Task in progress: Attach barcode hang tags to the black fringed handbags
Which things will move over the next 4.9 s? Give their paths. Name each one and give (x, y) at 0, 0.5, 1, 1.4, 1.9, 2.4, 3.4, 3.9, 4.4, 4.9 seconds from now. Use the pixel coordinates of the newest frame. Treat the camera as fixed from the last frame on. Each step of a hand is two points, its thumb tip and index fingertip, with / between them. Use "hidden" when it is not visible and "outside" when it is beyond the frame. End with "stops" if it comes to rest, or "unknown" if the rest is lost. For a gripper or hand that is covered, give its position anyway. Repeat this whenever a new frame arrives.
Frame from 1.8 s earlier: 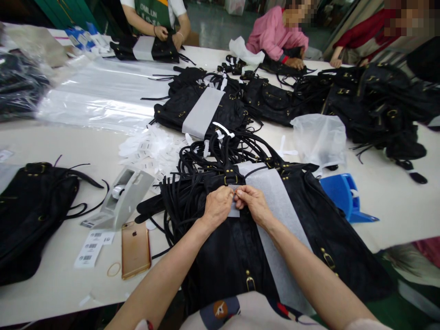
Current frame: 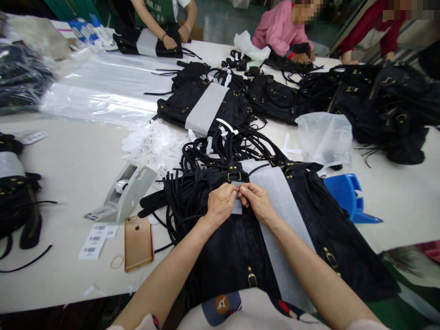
grey hang tag: (236, 201) (236, 201) (238, 196) (242, 202) hidden hidden hidden hidden hidden (241, 230)
white barcode hang tag: hidden hidden hidden hidden hidden hidden (332, 186) (341, 170) (295, 213) (294, 221)
left hand: (234, 191)/(238, 194) (234, 191)/(237, 195) (229, 197)/(235, 183) (220, 188)/(221, 176) (244, 206)/(249, 193) (240, 205)/(251, 191) (240, 205)/(252, 191) (246, 204)/(251, 191) (268, 197)/(273, 201) (258, 205)/(251, 201)
right hand: (241, 187)/(240, 194) (239, 188)/(239, 195) (245, 196)/(249, 188) (238, 203)/(245, 195) (315, 211)/(315, 201) (332, 201)/(327, 208) (331, 182)/(332, 187) (352, 167)/(352, 168) (295, 210)/(294, 201) (294, 218)/(292, 209)

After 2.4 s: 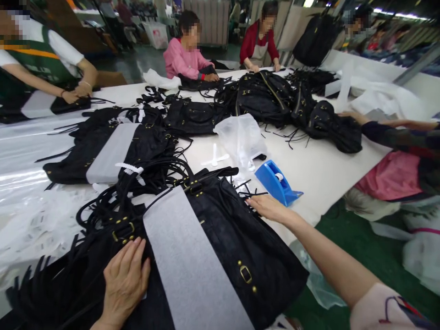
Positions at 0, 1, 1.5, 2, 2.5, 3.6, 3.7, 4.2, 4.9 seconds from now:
white barcode hang tag: hidden (256, 181) (205, 186) (142, 273) (154, 277) (142, 293) (143, 293) (150, 287) (154, 288)
left hand: (148, 259)/(144, 241) (148, 258)/(146, 240) (138, 263)/(142, 242) (107, 267)/(130, 262) (112, 276)/(111, 272) (75, 279)/(88, 265) (79, 284)/(87, 276) (111, 284)/(113, 278) (129, 285)/(127, 275)
right hand: (246, 202)/(249, 210) (253, 178)/(258, 182) (206, 181)/(217, 179) (130, 274)/(145, 253) (148, 277)/(158, 258) (148, 284)/(160, 267) (148, 283)/(160, 267) (149, 283)/(158, 268) (144, 293)/(159, 273)

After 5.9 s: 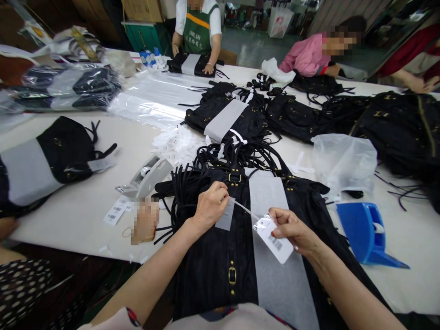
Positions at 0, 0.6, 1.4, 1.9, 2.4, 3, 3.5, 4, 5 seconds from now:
white barcode hang tag: (274, 239) (275, 237) (268, 228) (274, 223) (279, 218) (272, 212) (270, 211) (250, 208) (248, 204)
left hand: (229, 199)/(233, 202) (229, 203)/(227, 204) (223, 208)/(223, 209) (227, 173)/(232, 174) (233, 171)/(233, 169) (233, 178)/(238, 172) (235, 177)/(235, 176) (221, 170)/(221, 169) (217, 170)/(219, 169)
right hand: (272, 233)/(275, 226) (270, 232)/(276, 227) (234, 207)/(233, 211) (246, 180)/(247, 187) (246, 182)/(245, 188) (240, 181)/(239, 184) (239, 181)/(238, 184) (236, 180)/(232, 177) (229, 174)/(225, 173)

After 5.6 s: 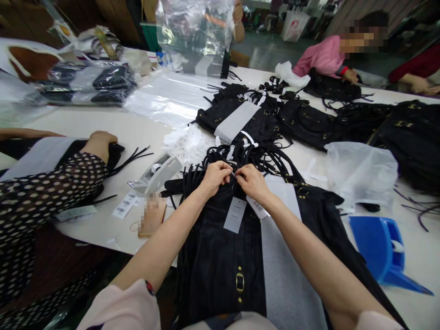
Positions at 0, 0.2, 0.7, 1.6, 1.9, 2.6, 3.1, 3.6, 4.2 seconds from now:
white barcode hang tag: (258, 207) (259, 207) (258, 205) (255, 202) (259, 194) (238, 193) (239, 193) (229, 204) (222, 222)
left hand: (231, 171)/(232, 170) (231, 171)/(232, 170) (238, 175)/(237, 170) (234, 176)/(235, 173) (234, 181)/(231, 179) (248, 230)/(249, 202) (248, 225)/(250, 200) (230, 223)/(233, 209) (256, 264)/(261, 234)
right hand: (239, 176)/(235, 175) (240, 174)/(237, 175) (242, 173)/(239, 175) (251, 200)/(255, 190) (254, 192)/(257, 193) (241, 193)/(245, 194) (245, 189)/(246, 195) (261, 192)/(256, 187) (250, 171)/(237, 169)

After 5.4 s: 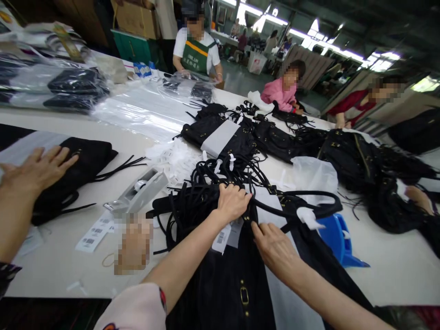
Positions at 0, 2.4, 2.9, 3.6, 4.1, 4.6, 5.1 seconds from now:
white barcode hang tag: hidden (296, 205) (295, 205) (322, 204) (265, 181) (249, 191) (252, 193)
black fringed handbag with paper band: (278, 280) hidden hidden (270, 232) (279, 246) (272, 253) (272, 253)
right hand: (261, 234)/(253, 229) (300, 211)/(298, 207) (294, 211)/(297, 208) (325, 200)/(322, 200) (265, 178)/(263, 174) (245, 186)/(243, 181) (248, 187)/(245, 180)

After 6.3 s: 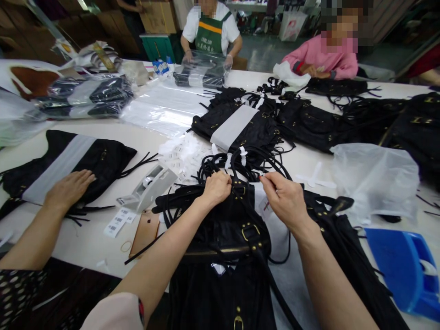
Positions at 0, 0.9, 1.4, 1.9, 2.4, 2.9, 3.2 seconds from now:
white barcode hang tag: (265, 206) (264, 227) (261, 220) (262, 221) (261, 218) (257, 213) (256, 212)
left hand: (229, 184)/(231, 184) (236, 198)/(245, 190) (238, 193)/(238, 190) (237, 190)/(241, 187) (234, 190)/(241, 188) (224, 185)/(231, 184) (231, 190)/(233, 190)
right hand: (260, 180)/(258, 186) (250, 189)/(252, 198) (246, 189)/(250, 194) (242, 192)/(245, 196) (240, 191)/(244, 196) (240, 200)/(241, 194) (240, 199)/(241, 193)

